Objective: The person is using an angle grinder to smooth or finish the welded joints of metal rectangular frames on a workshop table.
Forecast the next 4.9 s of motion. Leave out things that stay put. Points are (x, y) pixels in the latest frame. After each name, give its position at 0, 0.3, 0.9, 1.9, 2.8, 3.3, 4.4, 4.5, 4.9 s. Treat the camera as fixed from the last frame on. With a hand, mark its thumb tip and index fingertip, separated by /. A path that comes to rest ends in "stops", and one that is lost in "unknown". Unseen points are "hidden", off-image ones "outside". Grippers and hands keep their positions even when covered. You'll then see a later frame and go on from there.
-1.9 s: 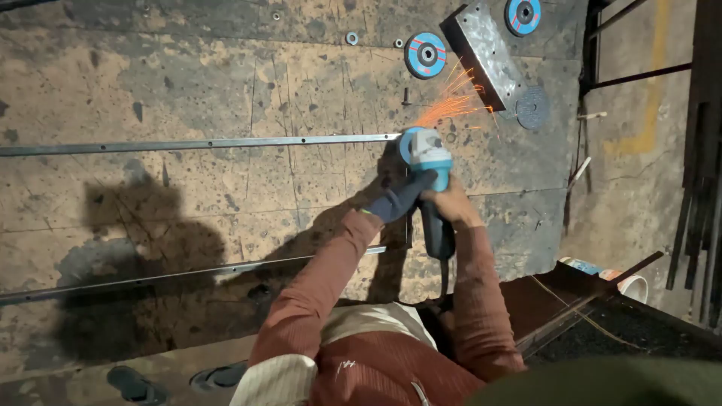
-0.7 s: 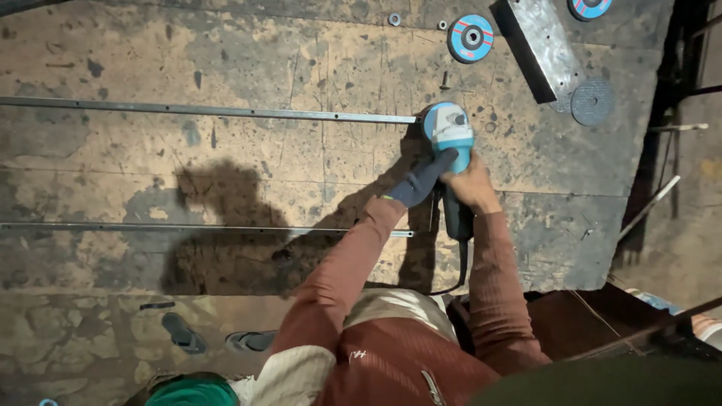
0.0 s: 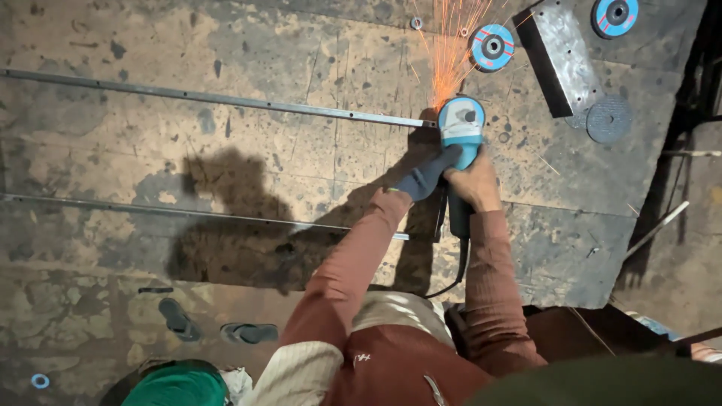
teal angle grinder: (461, 149) (463, 156) (371, 145) (273, 132) (293, 123) (189, 115) (87, 99) (82, 98) (61, 98)
left hand: (457, 151)/(462, 154) (458, 157)/(464, 144) (363, 138)/(375, 119) (275, 138)/(276, 109) unknown
right hand: (448, 170)/(473, 146) (449, 174)/(475, 148) (357, 165)/(377, 140) (260, 153)/(286, 129) (281, 140)/(301, 123) (178, 136)/(196, 108) (69, 121)/(94, 98) (69, 120)/(93, 97) (71, 121)/(87, 93)

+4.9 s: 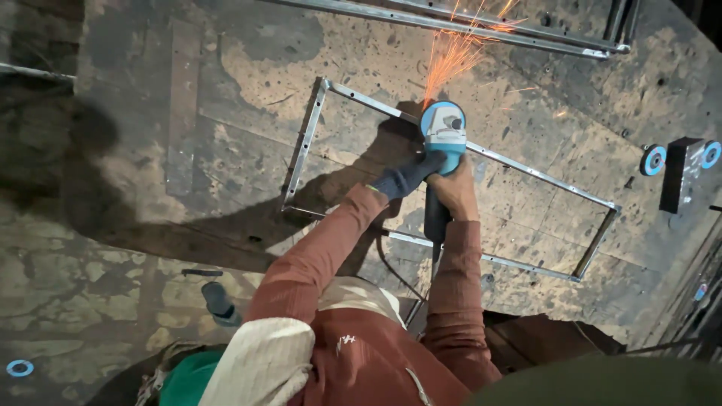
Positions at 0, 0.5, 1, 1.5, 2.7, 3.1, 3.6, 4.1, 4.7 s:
teal angle grinder: (444, 155) (388, 130) (389, 136) (362, 140) (364, 149) (360, 142) (359, 135) (359, 127) (358, 126)
left hand: (432, 145)/(432, 122) (383, 128)/(378, 99) (386, 140)/(382, 105) (364, 145)/(368, 119) (360, 149)/(371, 142) (362, 143)/(375, 148) (359, 138)/(374, 145) (363, 139)/(376, 135) (365, 130)/(381, 136)
right hand: (431, 171)/(448, 148) (373, 152)/(393, 127) (380, 159)/(383, 135) (353, 165)/(358, 134) (352, 171)/(358, 146) (340, 168)/(350, 146) (342, 163)/(345, 142) (340, 154)/(343, 129) (334, 153)/(334, 130)

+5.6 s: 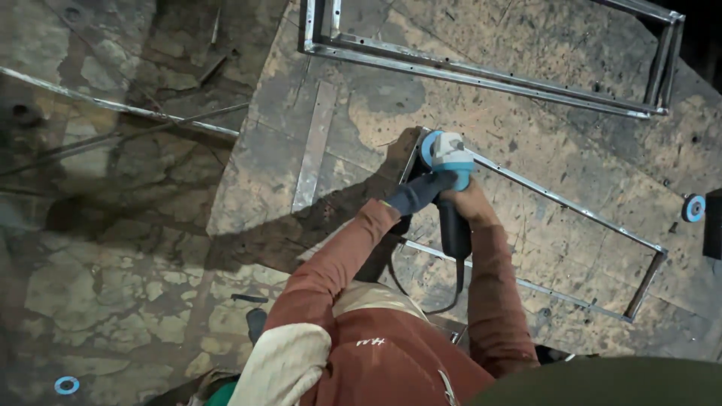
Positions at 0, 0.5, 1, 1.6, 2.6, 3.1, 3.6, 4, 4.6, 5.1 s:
teal angle grinder: (453, 175) (449, 165) (446, 221) (426, 239) (413, 254) stops
left hand: (454, 175)/(463, 176) (451, 174)/(460, 164) (450, 225)/(453, 228) (429, 244)/(429, 249) (421, 275)/(424, 258) (422, 275)/(422, 266) (419, 280)/(420, 277) (418, 280)/(419, 269) stops
right hand: (442, 194)/(443, 178) (435, 183)/(443, 163) (435, 243)/(441, 221) (415, 264)/(420, 241) (408, 280)/(429, 240) (402, 278)/(423, 240) (402, 282)/(420, 241) (404, 280)/(425, 242) (404, 283)/(424, 246) (400, 279)/(423, 246)

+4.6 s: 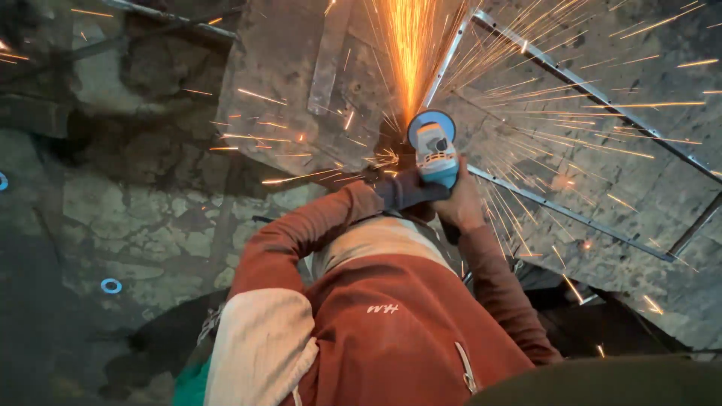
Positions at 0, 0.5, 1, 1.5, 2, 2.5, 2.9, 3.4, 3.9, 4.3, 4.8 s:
teal angle grinder: (439, 168) (436, 166) (449, 187) (436, 181) (439, 185) (440, 177) (444, 179) (430, 177) (518, 214) (511, 209) (535, 226)
left hand: (444, 196)/(449, 184) (443, 192)/(448, 177) (456, 209)/(463, 196) (446, 199)/(451, 198) (444, 203)/(445, 175) (447, 194)/(448, 190) (451, 192)/(449, 198) (435, 194)/(436, 192) (521, 231)/(517, 229) (511, 221)/(502, 223) (552, 239)/(561, 227)
right hand: (428, 194)/(454, 155) (423, 190)/(453, 155) (435, 214)/(451, 178) (426, 209)/(428, 175) (427, 215)/(428, 183) (425, 210)/(431, 184) (427, 208)/(450, 178) (419, 201)/(447, 174) (495, 222)/(512, 214) (492, 219)/(519, 209) (512, 225)/(544, 214)

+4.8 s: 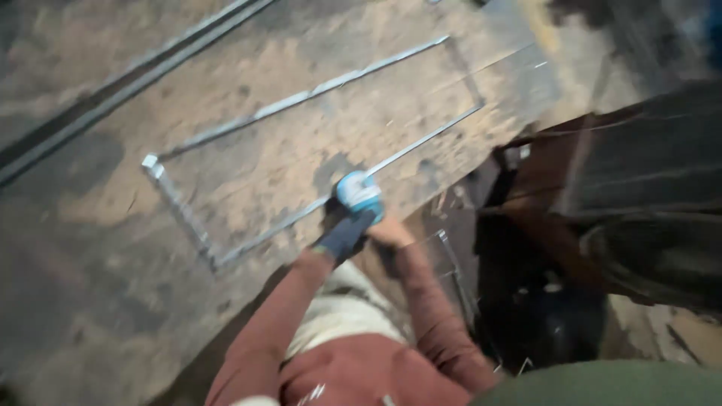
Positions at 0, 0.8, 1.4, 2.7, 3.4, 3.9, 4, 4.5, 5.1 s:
teal angle grinder: (365, 206) (390, 184) (390, 186) (436, 156) (474, 132) (486, 124) (496, 119) (507, 114) (507, 125)
left hand: (378, 204)/(376, 189) (393, 191)/(395, 195) (398, 195)/(394, 186) (442, 168)/(436, 163) (478, 140)/(474, 134) (496, 127)/(490, 123) (504, 123)/(492, 121) (515, 120)/(508, 122) (511, 130)/(497, 145)
right hand: (354, 223)/(366, 190) (396, 199)/(396, 172) (395, 206)/(399, 175) (441, 163)/(444, 140) (476, 138)/(478, 119) (484, 136)/(487, 120) (494, 126)/(496, 115) (503, 120)/(510, 110) (503, 128)/(507, 119)

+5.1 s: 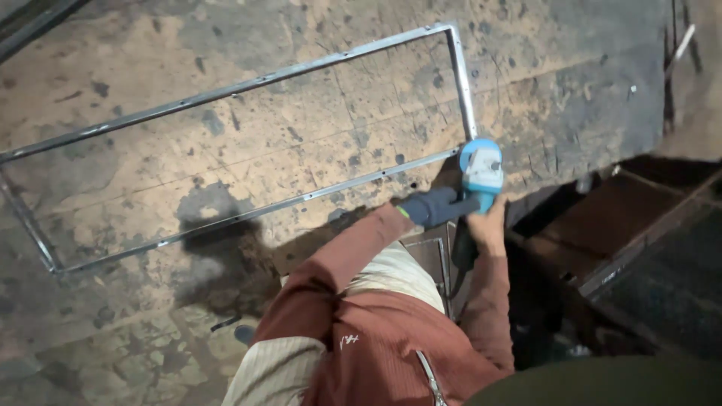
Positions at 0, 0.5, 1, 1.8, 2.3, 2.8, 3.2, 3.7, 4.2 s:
teal angle grinder: (481, 194) (448, 203) (395, 251) (374, 298) (365, 305) (379, 295) (364, 311) (364, 321) (361, 326)
rectangular metal frame: (271, 141) (271, 141) (285, 135) (135, 118) (205, 43) (201, 151) (227, 150) (254, 148) (250, 125)
left hand: (477, 206)/(464, 211) (313, 209)/(299, 189) (43, 232)/(28, 239) outside outside outside outside outside outside
right hand: (467, 199)/(488, 184) (426, 216)/(451, 195) (374, 259)/(394, 243) (355, 298)/(377, 292) (346, 303)/(355, 295) (358, 296)/(374, 292) (344, 310)/(358, 304) (345, 320)/(354, 315) (341, 325)/(353, 321)

